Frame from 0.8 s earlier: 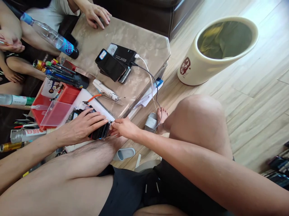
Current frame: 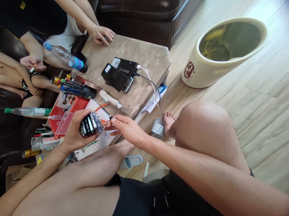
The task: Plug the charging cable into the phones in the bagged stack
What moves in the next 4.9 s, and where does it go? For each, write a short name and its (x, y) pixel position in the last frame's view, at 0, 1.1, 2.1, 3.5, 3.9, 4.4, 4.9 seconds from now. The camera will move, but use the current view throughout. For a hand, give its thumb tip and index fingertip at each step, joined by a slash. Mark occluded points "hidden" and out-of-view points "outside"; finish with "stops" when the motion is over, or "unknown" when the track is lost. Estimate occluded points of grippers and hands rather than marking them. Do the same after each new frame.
bagged stack of phones: (92, 125) (93, 124) (114, 128) (109, 129) (101, 127) (102, 127) (106, 127)
black charging cable: (160, 105) (157, 99) (163, 101) (159, 99) (157, 99) (157, 102) (159, 101)
left hand: (98, 129)/(92, 111) (99, 128)/(92, 110) (107, 130)/(117, 118) (106, 131)/(112, 120) (103, 131)/(100, 117) (104, 131)/(100, 116) (107, 132)/(104, 118)
right hand: (111, 120)/(109, 127) (111, 127)/(112, 136) (125, 135)/(125, 141) (129, 132)/(130, 138) (117, 127)/(119, 129) (114, 126)/(116, 129) (119, 126)/(122, 128)

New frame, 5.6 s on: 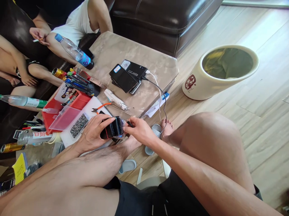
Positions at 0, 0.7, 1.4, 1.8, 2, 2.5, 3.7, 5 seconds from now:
bagged stack of phones: (112, 128) (113, 130) (112, 134) (111, 134) (112, 134) (109, 133) (107, 135) (110, 137)
black charging cable: (164, 109) (164, 108) (163, 107) (153, 95) (148, 93) (147, 93) (153, 97) (161, 103)
left hand: (111, 132)/(115, 118) (110, 132)/(116, 120) (104, 140)/(114, 136) (106, 140)/(115, 138) (107, 141)/(114, 139) (106, 149)/(111, 136) (105, 125)/(105, 125) (121, 123)/(119, 124)
right hand: (124, 128)/(127, 129) (127, 128)/(129, 126) (126, 127)/(122, 127) (119, 126)/(125, 131) (118, 126)/(124, 132) (118, 129)/(117, 132) (119, 135)/(119, 132) (124, 125)/(127, 126)

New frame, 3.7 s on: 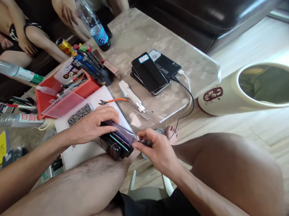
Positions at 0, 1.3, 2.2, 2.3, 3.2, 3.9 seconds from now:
bagged stack of phones: (118, 142) (122, 144) (124, 146) (125, 148) (126, 148) (122, 146)
black charging cable: (193, 108) (195, 116) (199, 117) (199, 119) (197, 122) (196, 118)
left hand: (118, 127)/(118, 127) (138, 129)/(134, 129) (136, 128)/(134, 131) (136, 129)/(134, 131) (138, 130)/(134, 130) (132, 130)/(130, 131)
right hand: (133, 143)/(134, 140) (139, 131)/(144, 134) (140, 127)/(141, 133) (140, 127)/(142, 133) (137, 129)/(139, 129) (139, 127)/(138, 126)

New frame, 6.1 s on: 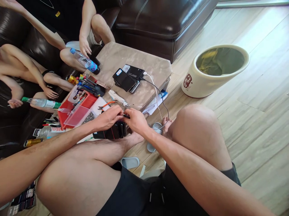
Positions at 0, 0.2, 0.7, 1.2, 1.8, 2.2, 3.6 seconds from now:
right hand: (122, 117)/(124, 118) (124, 117)/(125, 118) (125, 118)/(124, 118) (125, 116)/(127, 117) (124, 115)/(125, 116) (125, 113)/(125, 113) (127, 113)/(126, 115)

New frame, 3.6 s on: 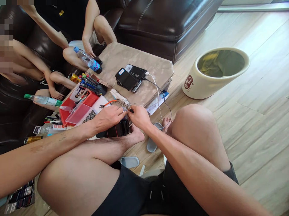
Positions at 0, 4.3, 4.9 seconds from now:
black charging cable: (165, 102) (146, 94) (157, 102)
right hand: (128, 112)/(128, 114) (122, 115)/(127, 116) (127, 114)/(127, 114)

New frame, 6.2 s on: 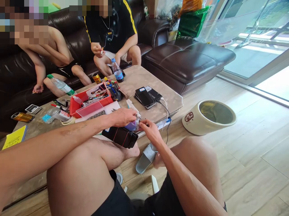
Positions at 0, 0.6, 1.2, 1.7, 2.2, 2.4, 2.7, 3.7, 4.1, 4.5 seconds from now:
black charging cable: (169, 127) (170, 125) (172, 125) (174, 123) (174, 122) stops
right hand: (140, 124)/(139, 125) (139, 125)/(136, 128) (141, 124)/(142, 126) (143, 124)/(143, 130) (143, 125)/(141, 129) (142, 125)/(142, 131) (142, 124)/(142, 130) (140, 126)/(139, 128) (141, 126)/(141, 130) (141, 126)/(142, 130)

